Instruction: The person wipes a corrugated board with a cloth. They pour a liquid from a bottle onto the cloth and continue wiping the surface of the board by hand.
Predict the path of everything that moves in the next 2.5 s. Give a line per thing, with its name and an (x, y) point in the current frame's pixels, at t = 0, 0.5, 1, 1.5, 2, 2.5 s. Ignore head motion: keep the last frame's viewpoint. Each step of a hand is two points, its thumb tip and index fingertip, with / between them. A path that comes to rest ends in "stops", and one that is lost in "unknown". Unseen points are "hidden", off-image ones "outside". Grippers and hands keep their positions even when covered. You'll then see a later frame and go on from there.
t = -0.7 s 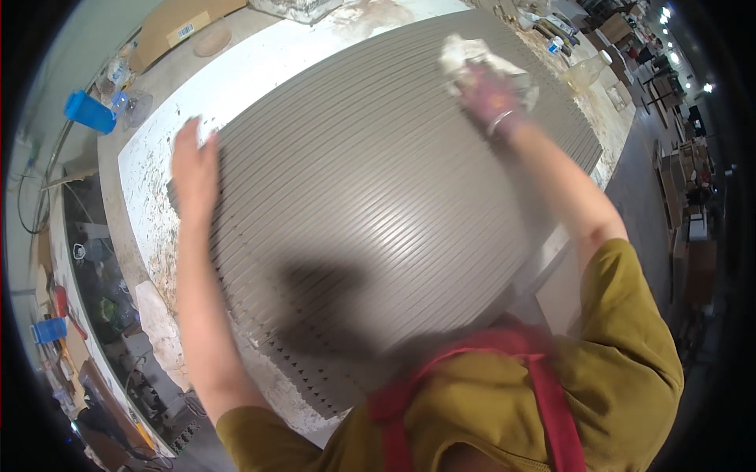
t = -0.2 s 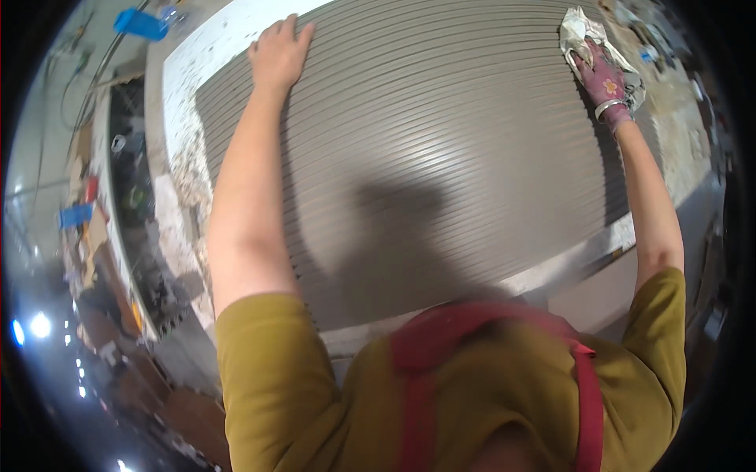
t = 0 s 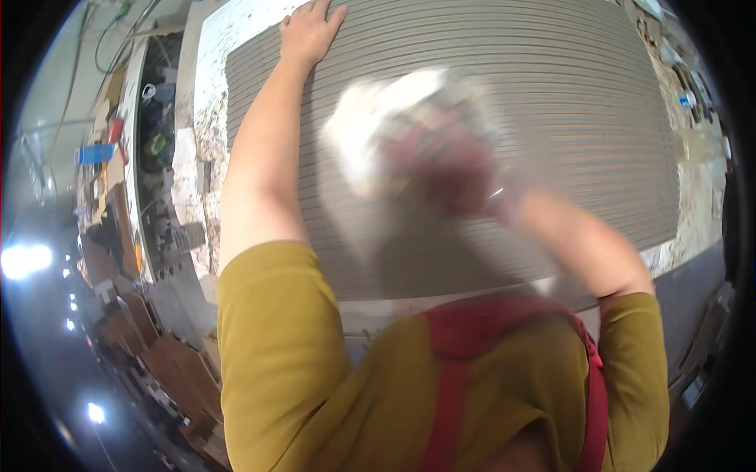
crumpled white cloth: (396, 124) (507, 37) (485, 1) (588, 18) (605, 22) (573, 21)
left hand: (344, 13)/outside (343, 10)/(333, 2) (337, 15)/(329, 4) (328, 21)/(320, 11) outside outside
right hand: (420, 175)/(388, 139) (501, 70)/(493, 39) (473, 19)/outside (563, 13)/(568, 1) (584, 23)/(590, 7) (551, 31)/(551, 11)

